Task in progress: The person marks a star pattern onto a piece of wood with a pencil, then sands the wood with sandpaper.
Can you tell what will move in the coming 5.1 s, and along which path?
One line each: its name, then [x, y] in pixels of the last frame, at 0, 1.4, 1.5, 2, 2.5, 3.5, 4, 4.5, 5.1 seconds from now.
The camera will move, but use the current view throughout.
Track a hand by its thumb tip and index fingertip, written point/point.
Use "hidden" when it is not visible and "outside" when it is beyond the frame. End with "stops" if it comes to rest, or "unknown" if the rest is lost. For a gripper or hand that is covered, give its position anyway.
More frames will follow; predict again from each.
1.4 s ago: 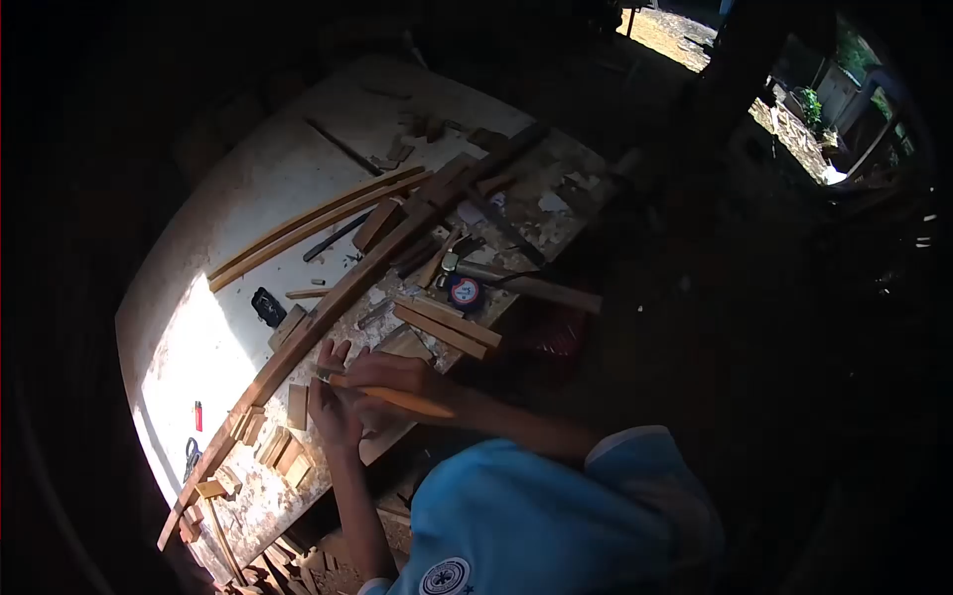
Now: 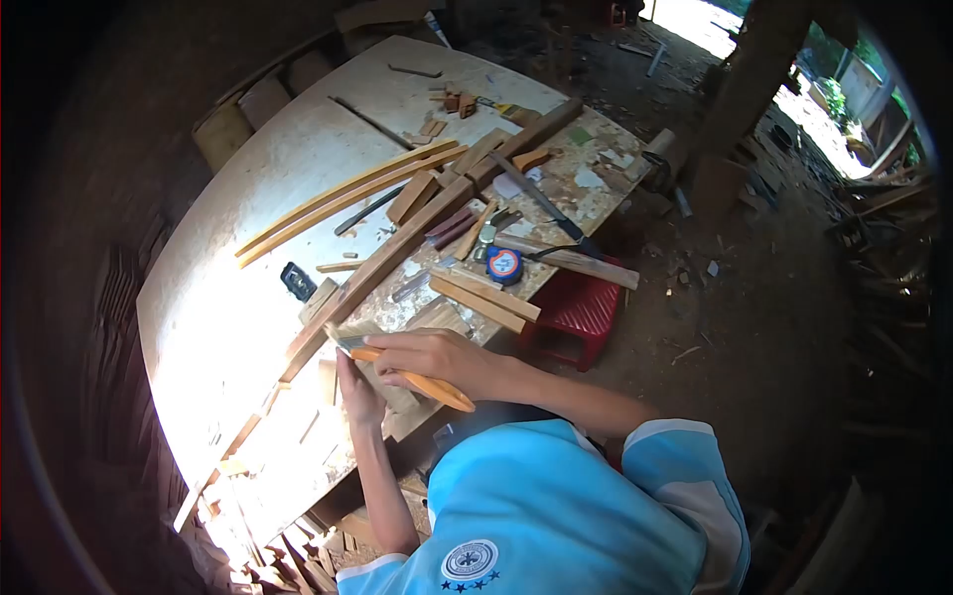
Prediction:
orange-handled paintbrush: [399, 372] [441, 343] [444, 337] [471, 346] [476, 348] [484, 354] stops
small flat wooden block: [338, 357] [325, 449] [324, 466] [291, 453] hidden hidden hidden hidden hidden
left hand: [332, 347]/[361, 324] [290, 446]/[296, 430] [289, 462]/[294, 452] [273, 449]/[263, 449] [285, 409]/[279, 396] [297, 405]/[285, 395] [316, 427]/[281, 402] [331, 454]/[287, 401] [312, 439]/[283, 396]
right hand: [383, 383]/[376, 366] [408, 374]/[407, 366] [417, 363]/[417, 356] [447, 371]/[443, 366] [453, 370]/[449, 366] stops

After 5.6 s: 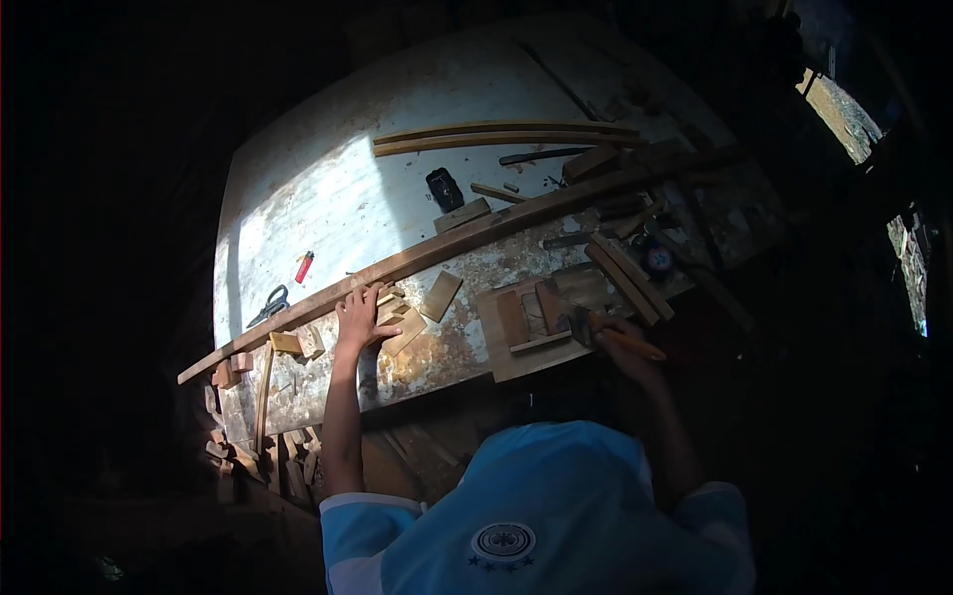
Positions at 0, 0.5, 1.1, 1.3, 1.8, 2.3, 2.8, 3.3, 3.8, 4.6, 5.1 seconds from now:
orange-handled paintbrush: [615, 338] [613, 340] [614, 337] [631, 314] [658, 301] [712, 266] [663, 254] stops
small wooden frame with two reddish legs: [532, 318] [532, 318] [532, 318] [532, 318] [529, 316] [373, 360] [354, 360] stops
blue pen: hidden hidden hidden hidden hidden hidden hidden hidden [675, 97] [681, 120] [651, 200]
left hand: [401, 336]/[380, 285] [399, 350]/[398, 294] [383, 332]/[387, 284] [390, 334]/[382, 279] [536, 358]/[532, 337] [391, 367]/[382, 373] [374, 351]/[352, 338] [566, 260]/[561, 244] [554, 268]/[549, 258] [593, 195]/[578, 185] [697, 315]/[697, 296]
right hand: [595, 337]/[594, 331] [595, 338]/[594, 331] [596, 336]/[594, 329] [620, 304]/[620, 293] [670, 300]/[665, 293] [743, 292]/[739, 292] [714, 254]/[718, 251] [692, 161]/[690, 151] [678, 115]/[678, 110] [670, 138]/[667, 140] [635, 326]/[624, 317]

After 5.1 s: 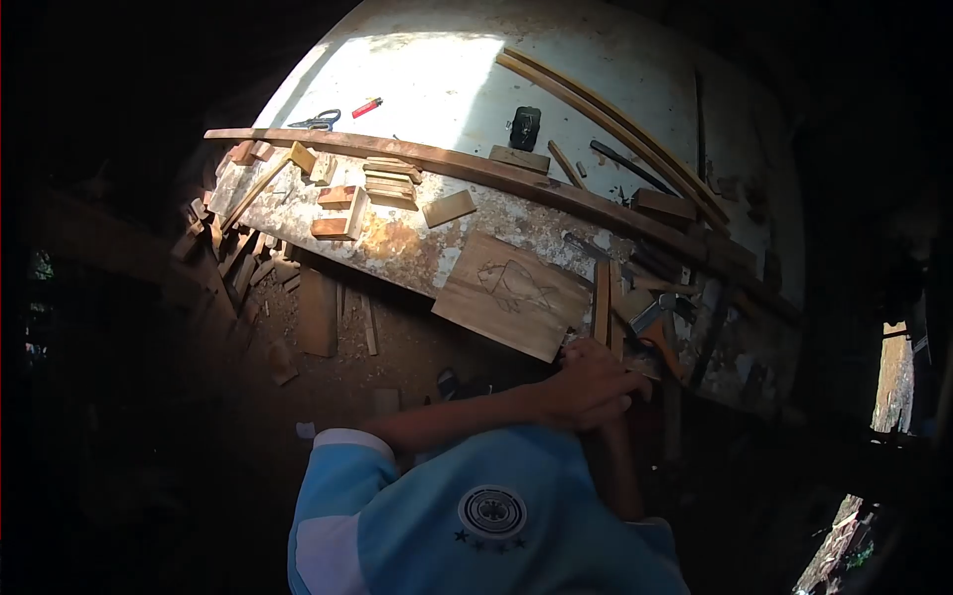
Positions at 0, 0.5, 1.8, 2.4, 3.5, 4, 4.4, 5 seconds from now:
blue pen: [684, 280] [564, 324] [578, 300] [575, 303] [567, 303] stops
left hand: [624, 407]/[641, 392] [498, 257]/[503, 239] [493, 237]/[488, 237] stops
right hand: [572, 366]/[571, 350] [550, 298]/[551, 296] [572, 272]/[563, 288] [566, 276]/[562, 291] [568, 275]/[560, 291] [563, 275]/[558, 289] stops

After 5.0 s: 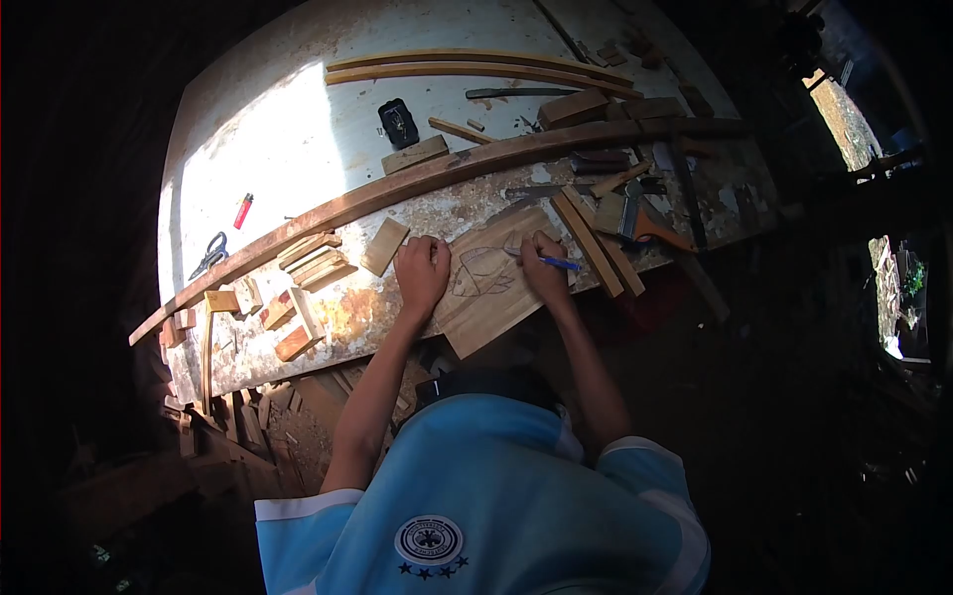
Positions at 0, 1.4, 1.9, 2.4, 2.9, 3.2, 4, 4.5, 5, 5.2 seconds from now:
blue pen: [546, 259] [550, 252] [550, 254] [548, 257] [562, 228] [555, 231] [555, 231] [562, 242] [551, 255] [552, 256]
right hand: [525, 239]/[530, 252] [535, 223]/[533, 244] [533, 227]/[534, 248] [532, 228]/[534, 246] [523, 213]/[533, 227] [524, 215]/[536, 229] [522, 222]/[536, 231] [528, 223]/[540, 238] [520, 240]/[534, 251] [521, 240]/[536, 252]

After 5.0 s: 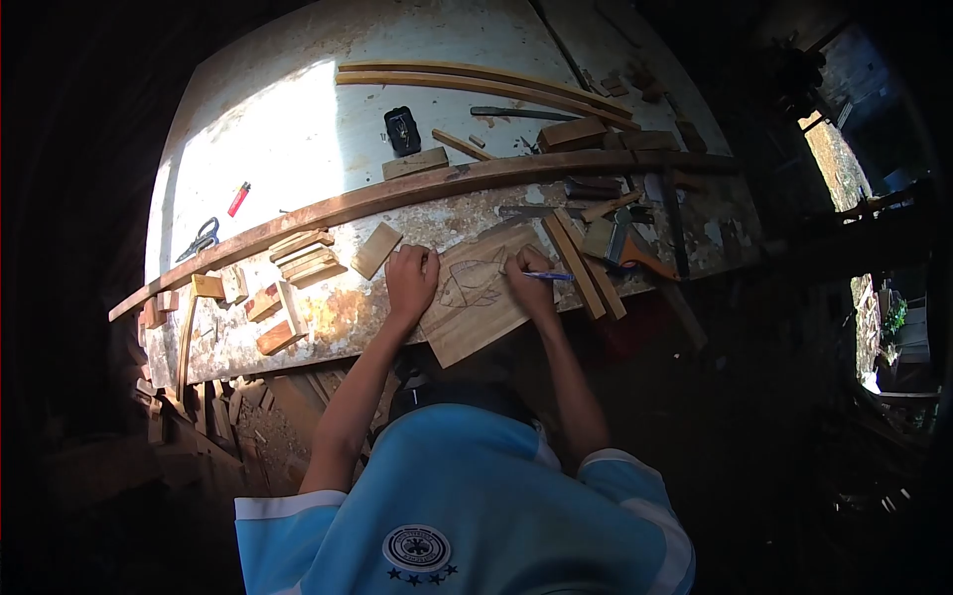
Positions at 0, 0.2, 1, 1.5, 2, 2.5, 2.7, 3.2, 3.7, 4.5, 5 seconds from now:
right hand: [510, 256]/[523, 268] [511, 257]/[525, 269] [531, 256]/[538, 259] [530, 256]/[536, 271] [526, 257]/[533, 271] [524, 260]/[530, 272] [524, 259]/[529, 271] [518, 262]/[525, 272] [516, 264]/[522, 273] [515, 260]/[527, 275] [525, 257]/[534, 273]

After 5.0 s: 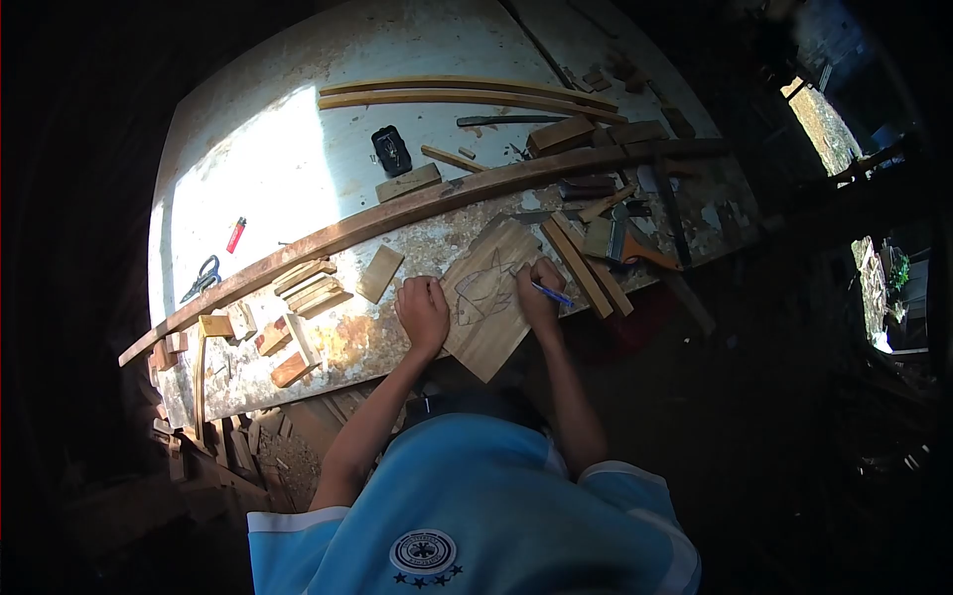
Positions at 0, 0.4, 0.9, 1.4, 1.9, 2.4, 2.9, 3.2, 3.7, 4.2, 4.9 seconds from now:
blue pen: [543, 289] [546, 288] [554, 280] [541, 281] [533, 284] [531, 284] [533, 283] [531, 285] [530, 285] [528, 287] [521, 290]
right hand: [528, 266]/[538, 280] [531, 265]/[537, 277] [534, 255]/[541, 271] [524, 253]/[527, 270] [517, 258]/[525, 273] [516, 258]/[525, 273] [517, 256]/[525, 273] [511, 259]/[521, 274] [513, 259]/[523, 275] [509, 261]/[519, 276] [496, 272]/[508, 282]

